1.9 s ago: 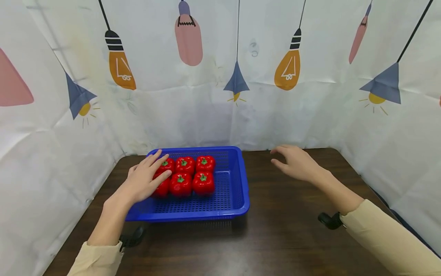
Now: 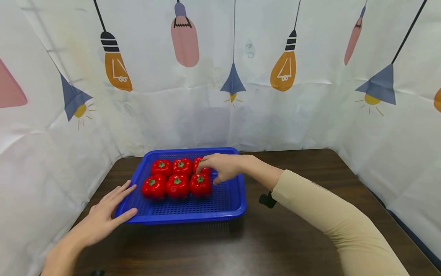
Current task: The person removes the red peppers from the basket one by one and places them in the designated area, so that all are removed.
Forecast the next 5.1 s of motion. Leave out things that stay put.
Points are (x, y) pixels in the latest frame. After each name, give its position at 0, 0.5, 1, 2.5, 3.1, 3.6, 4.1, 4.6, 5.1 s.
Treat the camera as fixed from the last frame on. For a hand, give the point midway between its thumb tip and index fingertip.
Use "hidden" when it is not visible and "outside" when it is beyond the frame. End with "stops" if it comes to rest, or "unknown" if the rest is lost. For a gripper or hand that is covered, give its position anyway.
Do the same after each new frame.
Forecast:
red bell pepper: (201, 185) (200, 185) (200, 186) (201, 188) (210, 180) (223, 165) (239, 155) (253, 154) (259, 158)
right hand: (198, 181) (194, 185) (192, 187) (193, 194) (202, 183) (214, 168) (232, 157) (246, 156) (253, 159)

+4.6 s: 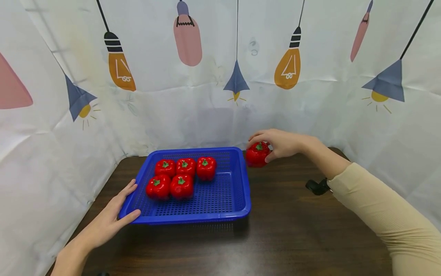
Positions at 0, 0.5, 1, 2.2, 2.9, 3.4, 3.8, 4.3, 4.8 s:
red bell pepper: (258, 154) (263, 156) (258, 163) (256, 165) (251, 163) stops
right hand: (250, 156) (257, 158) (254, 164) (252, 168) (251, 156) (233, 153) (213, 156) (196, 163) (194, 166)

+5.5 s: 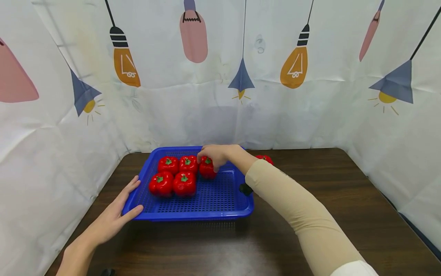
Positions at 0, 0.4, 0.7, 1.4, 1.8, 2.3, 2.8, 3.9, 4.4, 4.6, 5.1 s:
red bell pepper: (208, 167) (208, 167) (208, 167) (209, 164) (215, 160) (230, 152) (247, 151) (285, 152) (287, 157) (285, 160) (283, 165)
right hand: (199, 169) (199, 171) (199, 171) (201, 167) (207, 162) (223, 153) (241, 153) (281, 155) (281, 159) (281, 161) (279, 166)

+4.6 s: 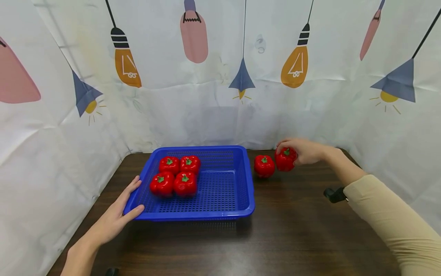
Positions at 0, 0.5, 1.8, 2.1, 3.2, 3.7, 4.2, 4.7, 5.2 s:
right hand: (281, 160) (280, 165) (278, 167) (278, 166) (258, 147) (233, 150) (207, 160) (186, 173) (177, 182)

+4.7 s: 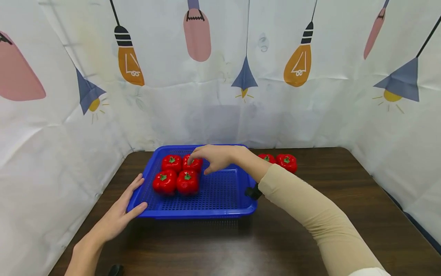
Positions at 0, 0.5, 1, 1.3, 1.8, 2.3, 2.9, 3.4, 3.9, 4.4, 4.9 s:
red bell pepper: (187, 182) (187, 182) (187, 183) (188, 183) (191, 184) (195, 185) (202, 179) (214, 176) (229, 164) (250, 154) (272, 151)
right hand: (188, 171) (179, 181) (177, 185) (179, 187) (182, 190) (185, 189) (193, 182) (204, 178) (222, 167) (244, 157) (266, 153)

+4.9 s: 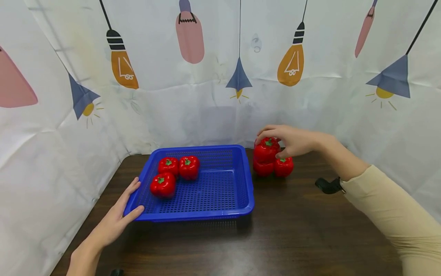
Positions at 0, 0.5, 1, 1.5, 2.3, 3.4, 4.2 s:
red bell pepper: (267, 150) (287, 147) (301, 150) (306, 154) (305, 162) (303, 165) (303, 166)
right hand: (261, 152) (281, 149) (295, 151) (302, 156) (301, 163) (299, 165) (288, 149)

